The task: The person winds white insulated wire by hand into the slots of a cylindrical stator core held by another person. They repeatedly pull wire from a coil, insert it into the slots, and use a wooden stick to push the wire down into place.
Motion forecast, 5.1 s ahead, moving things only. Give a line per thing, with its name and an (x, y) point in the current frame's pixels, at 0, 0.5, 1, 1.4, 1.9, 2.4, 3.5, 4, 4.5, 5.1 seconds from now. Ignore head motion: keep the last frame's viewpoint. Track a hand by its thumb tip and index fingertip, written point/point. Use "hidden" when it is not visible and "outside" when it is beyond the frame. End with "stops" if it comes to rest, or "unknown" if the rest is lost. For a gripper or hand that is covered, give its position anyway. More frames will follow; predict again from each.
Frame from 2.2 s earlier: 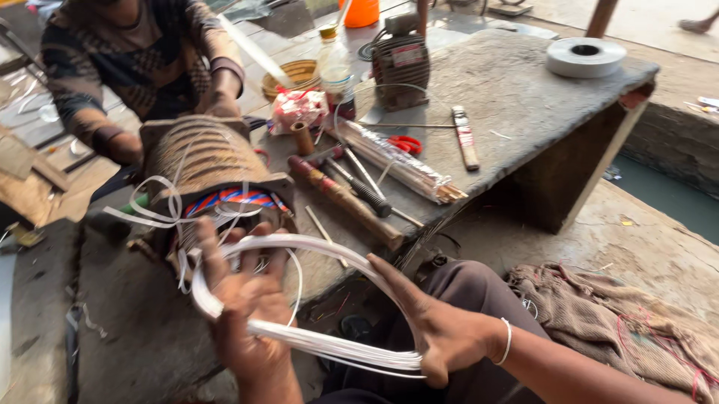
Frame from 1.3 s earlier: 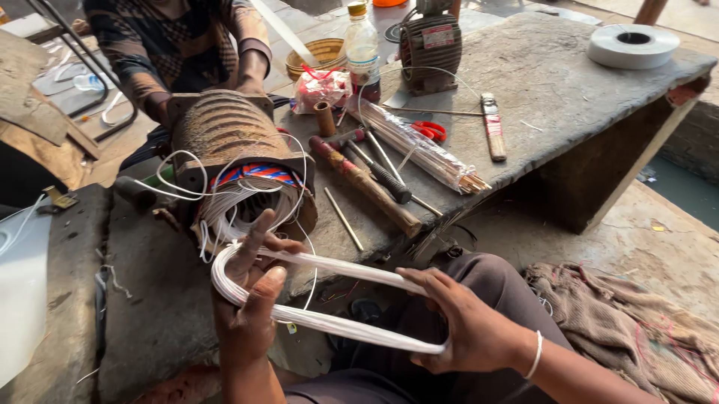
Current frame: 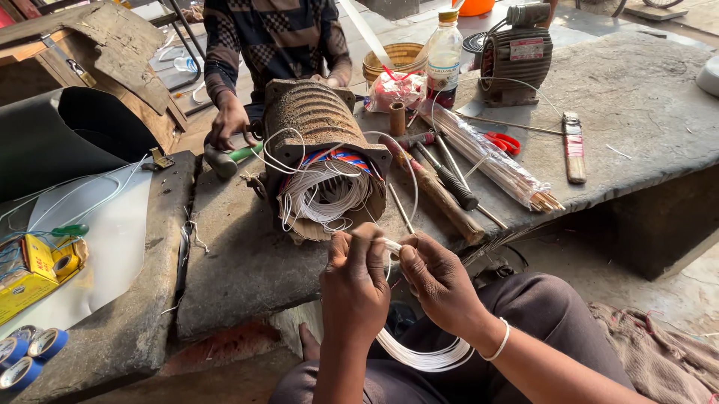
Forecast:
coil of white insulated wire: (416, 314) (412, 311) (411, 303) (419, 317) (417, 302) (412, 309) (404, 302) (401, 299) (382, 293) (379, 299)
left hand: (377, 239)/(375, 233) (379, 249)/(360, 212) (376, 243)/(364, 230) (346, 237)/(349, 240) (378, 245)/(359, 215) (381, 241)/(382, 227) (369, 243)/(376, 240) (356, 242)/(370, 239) (325, 245)/(336, 237) (314, 245)/(321, 236)
right hand: (402, 254)/(391, 257) (411, 246)/(395, 250) (412, 236)/(402, 222) (414, 241)/(397, 239) (413, 244)/(398, 238) (402, 246)/(388, 246) (402, 253)/(404, 265) (411, 259)/(398, 256) (400, 270)/(406, 294) (411, 284)/(424, 306)

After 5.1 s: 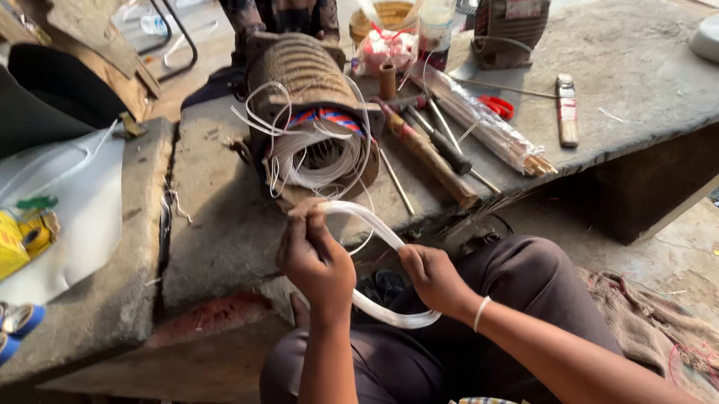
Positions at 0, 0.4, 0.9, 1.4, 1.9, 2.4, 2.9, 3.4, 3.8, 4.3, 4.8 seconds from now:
coil of white insulated wire: (371, 265) (345, 262) (375, 272) (381, 275) (377, 248) (386, 249) (392, 226) (393, 243) (392, 223) (396, 219) (408, 204)
left hand: (302, 211)/(309, 202) (264, 220)/(278, 210) (355, 218)/(363, 202) (338, 204)/(346, 196) (340, 187)/(347, 197) (337, 185)/(348, 195) (348, 237)/(354, 240) (359, 197)/(368, 208) (363, 224)/(372, 241) (366, 252)/(368, 267) (357, 301)/(367, 308)
right hand: (402, 250)/(414, 272) (403, 257)/(413, 276) (393, 284)/(381, 233) (369, 216)/(361, 199) (368, 177)/(359, 166) (377, 163)/(369, 171) (408, 138)/(402, 157) (387, 160)/(383, 182) (412, 128)/(402, 152) (428, 124)/(414, 142) (453, 104)/(437, 129)

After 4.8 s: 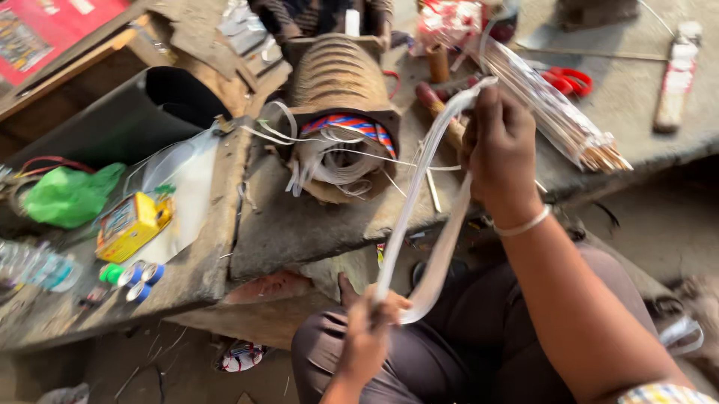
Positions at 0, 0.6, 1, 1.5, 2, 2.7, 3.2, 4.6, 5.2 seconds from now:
coil of white insulated wire: (433, 202) (416, 225) (407, 234) (408, 234) (411, 229) (413, 215) (402, 219) (383, 224) (392, 214)
left hand: (376, 294)/(394, 300) (341, 325)/(371, 343) (355, 298)/(371, 281) (386, 260)/(361, 228) (384, 234)/(396, 245) (426, 285)/(400, 256) (442, 238)/(451, 251) (428, 216)/(419, 250) (408, 264)/(393, 283)
right hand: (484, 92)/(467, 121) (474, 102)/(466, 133) (451, 109)/(443, 137) (431, 121)/(421, 142) (422, 134)/(419, 158) (452, 108)/(442, 137) (442, 116)/(425, 132) (458, 120)/(437, 138) (479, 102)/(460, 125)

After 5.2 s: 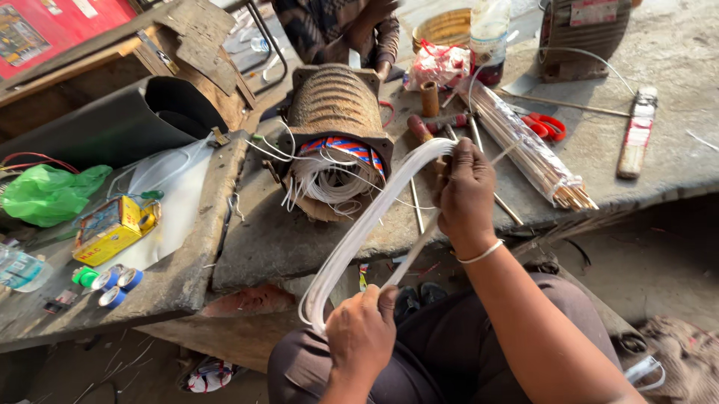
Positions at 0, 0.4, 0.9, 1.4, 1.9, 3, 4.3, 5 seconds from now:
coil of white insulated wire: (380, 236) (384, 237) (409, 275) (396, 271) (382, 256) (418, 220) (356, 249) (346, 264)
left hand: (391, 285)/(376, 303) (400, 305)/(385, 310) (347, 251)/(352, 222) (383, 217)/(398, 245) (349, 212)/(379, 235) (360, 206)/(356, 203) (320, 207)/(347, 209) (306, 216)/(333, 228)
right hand: (465, 139)/(448, 157) (460, 138)/(445, 158) (401, 211)/(410, 225) (418, 197)/(423, 213) (384, 217)/(388, 221) (459, 162)/(445, 179) (344, 211)/(342, 185) (371, 226)/(349, 200)

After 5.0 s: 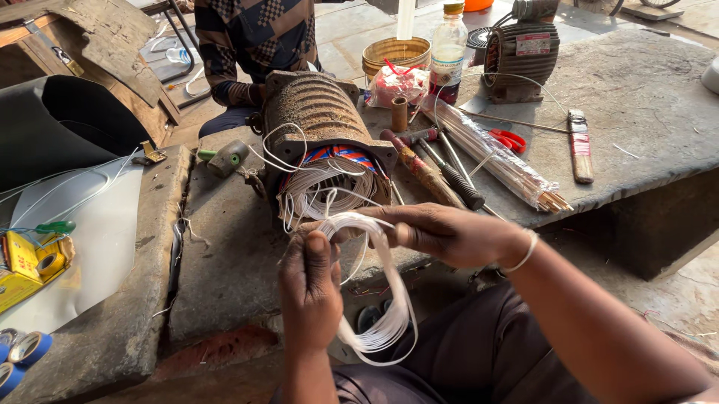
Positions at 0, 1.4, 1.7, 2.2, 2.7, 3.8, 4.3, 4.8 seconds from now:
coil of white insulated wire: (365, 286) (368, 278) (362, 275) (384, 278) (391, 288) (347, 300) (367, 296) (347, 293)
left hand: (314, 236)/(338, 248) (311, 239)/(336, 248) (323, 229)/(341, 237) (336, 243)/(363, 252) (328, 267)/(385, 280) (318, 276)/(339, 267) (317, 265)/(353, 275) (305, 259)/(324, 267)
right hand: (396, 240)/(360, 215) (376, 240)/(365, 252) (367, 235)/(354, 242) (406, 215)/(380, 235) (403, 233)/(378, 247) (370, 268)/(359, 264) (385, 248)/(367, 258) (373, 257)/(367, 234)

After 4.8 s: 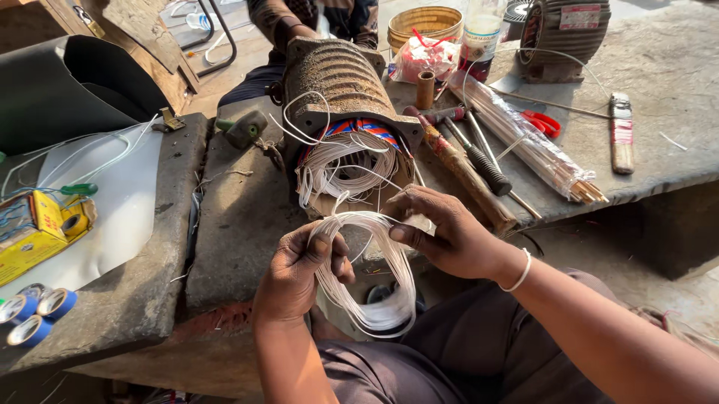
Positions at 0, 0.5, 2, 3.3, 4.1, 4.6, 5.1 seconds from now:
coil of white insulated wire: (363, 273) (370, 280) (393, 272) (431, 289) (419, 274) (421, 263) (410, 254)
left hand: (322, 236)/(341, 245) (331, 236)/(348, 249) (371, 213)/(382, 221) (321, 225)/(336, 202) (356, 221)/(354, 193) (353, 210)/(350, 209) (340, 206)/(338, 189)
right hand: (392, 238)/(388, 214) (385, 244)/(380, 238) (399, 221)/(389, 224) (421, 239)/(387, 217) (413, 208)/(387, 181) (409, 191)/(383, 166) unknown

